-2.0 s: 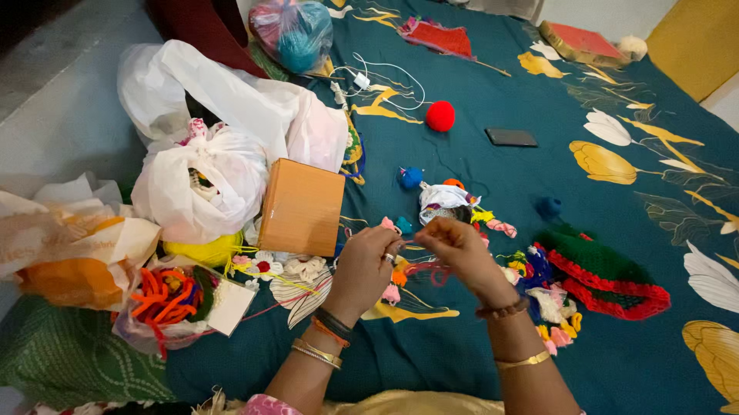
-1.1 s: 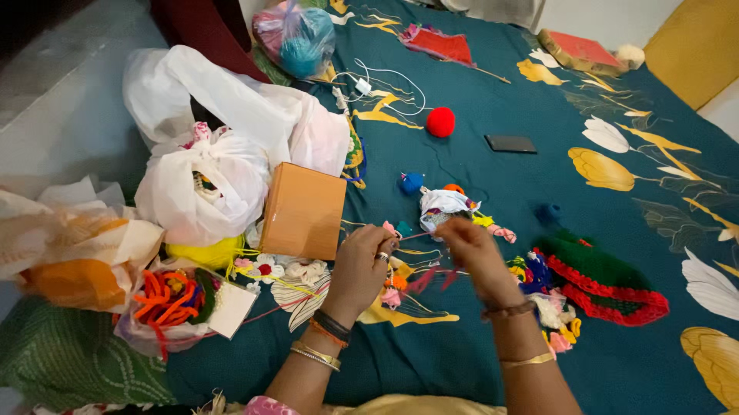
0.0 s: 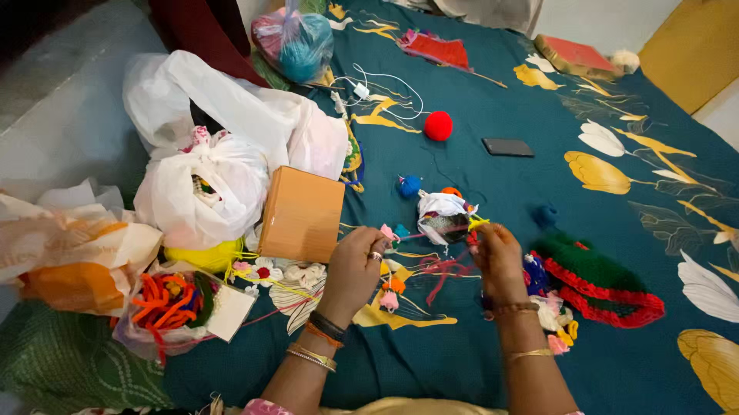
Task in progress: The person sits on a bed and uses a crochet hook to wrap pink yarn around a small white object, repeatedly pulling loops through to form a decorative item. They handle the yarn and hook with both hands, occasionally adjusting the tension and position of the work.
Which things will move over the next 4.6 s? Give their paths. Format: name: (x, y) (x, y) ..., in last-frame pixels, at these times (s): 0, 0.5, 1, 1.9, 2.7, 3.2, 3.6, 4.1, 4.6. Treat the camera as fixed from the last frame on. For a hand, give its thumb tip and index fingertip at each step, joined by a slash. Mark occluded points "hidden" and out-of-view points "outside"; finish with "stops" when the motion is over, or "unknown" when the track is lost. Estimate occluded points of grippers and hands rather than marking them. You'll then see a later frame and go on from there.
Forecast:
pink yarn with small white beaded piece: (413, 237) (397, 247) (404, 252) (427, 282) (412, 278) (412, 279) (427, 284) stops
small white plastic bag of beads: (442, 216) (442, 216) (442, 216) (444, 217) (430, 212) stops
left hand: (383, 239)/(383, 242) (394, 250)/(399, 256) (386, 248)/(397, 245) (389, 251)/(388, 235) (392, 255)/(391, 239) (394, 256)/(395, 241) (400, 261)/(399, 243) stops
right hand: (485, 227)/(479, 231) (417, 244)/(404, 248) (418, 245)/(417, 256) (455, 255)/(453, 248) (430, 249)/(416, 234) (429, 258)/(423, 243) (460, 254)/(452, 243) (443, 251)/(443, 246) (451, 248)/(453, 246)

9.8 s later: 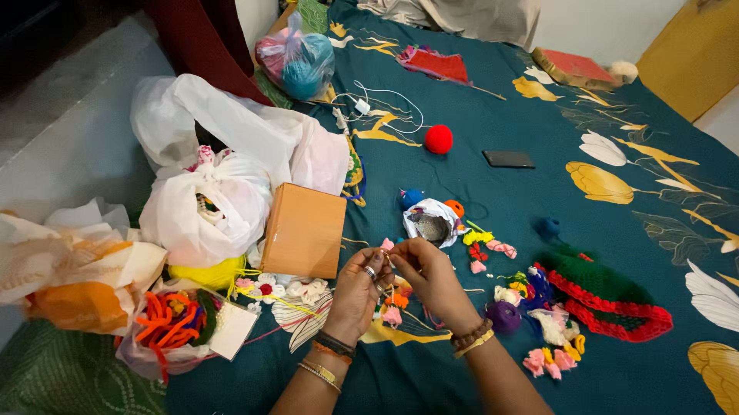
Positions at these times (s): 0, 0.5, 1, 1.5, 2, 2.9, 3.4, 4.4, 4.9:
left hand: (377, 254)/(385, 254) (378, 255)/(385, 254) (384, 257)/(390, 254) (371, 254)/(372, 246) stops

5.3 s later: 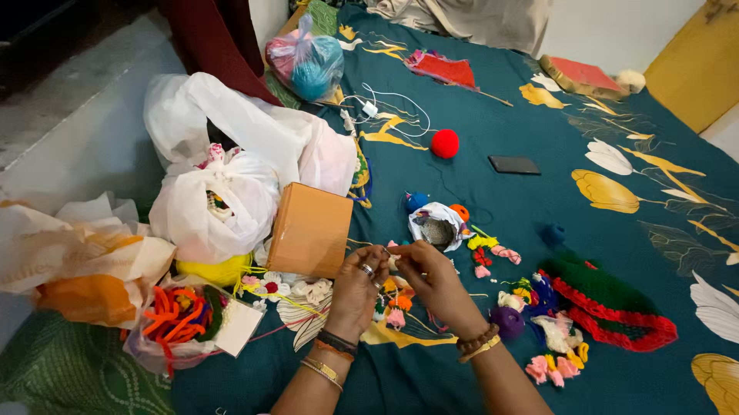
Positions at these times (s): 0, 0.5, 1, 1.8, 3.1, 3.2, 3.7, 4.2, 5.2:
pink yarn with small white beaded piece: (391, 261) (390, 262) (389, 261) (390, 262) (426, 267) (421, 276) (403, 264) (426, 252) (387, 268)
left hand: (376, 252)/(381, 251) (374, 257)/(376, 248) (374, 256)/(377, 250) (383, 258)/(387, 255) (401, 272)/(406, 270) (401, 269)/(407, 263) (396, 267)/(402, 259) (392, 266)/(393, 259) (382, 249)/(386, 247)
right hand: (397, 261)/(390, 249) (398, 272)/(388, 256) (397, 272)/(390, 258) (395, 274)/(396, 261) (530, 215)/(525, 207) (464, 236)/(458, 228) (411, 265)/(409, 267) (543, 208)/(541, 209) (402, 267)/(395, 281)

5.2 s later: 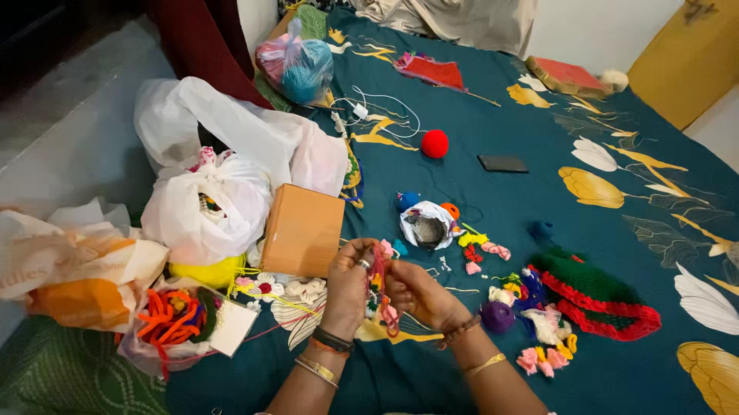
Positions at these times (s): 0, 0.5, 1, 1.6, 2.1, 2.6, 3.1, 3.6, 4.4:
pink yarn with small white beaded piece: (379, 265) (370, 264) (366, 262) (391, 254) (406, 253) (392, 263) (411, 256) (391, 264) (415, 268)
left hand: (373, 247)/(378, 245) (366, 252)/(366, 241) (355, 243)/(358, 235) (381, 261)/(388, 252) (377, 259)/(381, 259) (385, 262)/(388, 259) (386, 265)/(388, 261) (387, 262)/(390, 259) (376, 261)/(377, 260)
right hand: (394, 265)/(388, 278) (379, 277)/(370, 280) (411, 283)/(401, 273) (401, 251)/(397, 254) (463, 241)/(464, 240) (401, 256)/(398, 255) (484, 231)/(483, 225) (394, 262)/(395, 266) (505, 214)/(503, 222)

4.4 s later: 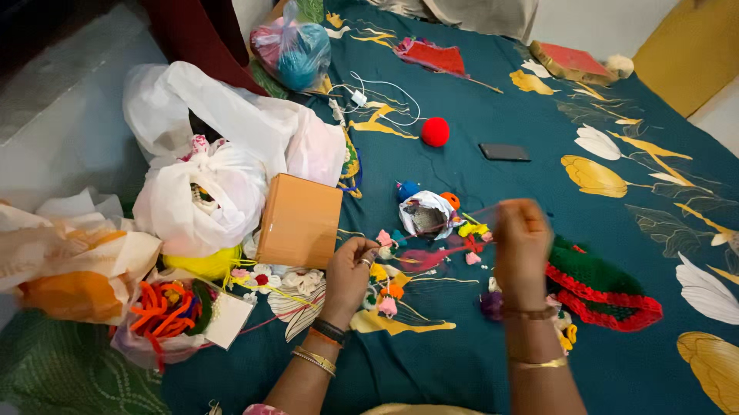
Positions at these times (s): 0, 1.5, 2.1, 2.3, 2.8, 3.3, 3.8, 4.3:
pink yarn with small white beaded piece: (413, 258) (394, 254) (401, 271) (413, 296) (412, 299) (392, 256) stops
left hand: (374, 252)/(375, 250) (383, 252)/(395, 245) (385, 260)/(389, 251) (375, 258)/(382, 249) (377, 250)/(381, 240) (393, 262)/(391, 249) (389, 253)/(389, 248) (389, 257)/(393, 251)
right hand: (506, 203)/(504, 211) (416, 236)/(413, 242) (441, 238)/(440, 242) (449, 252)/(450, 253) (430, 266)/(436, 266) (397, 248)/(392, 259) (398, 247)/(392, 260) (397, 256)/(388, 260)

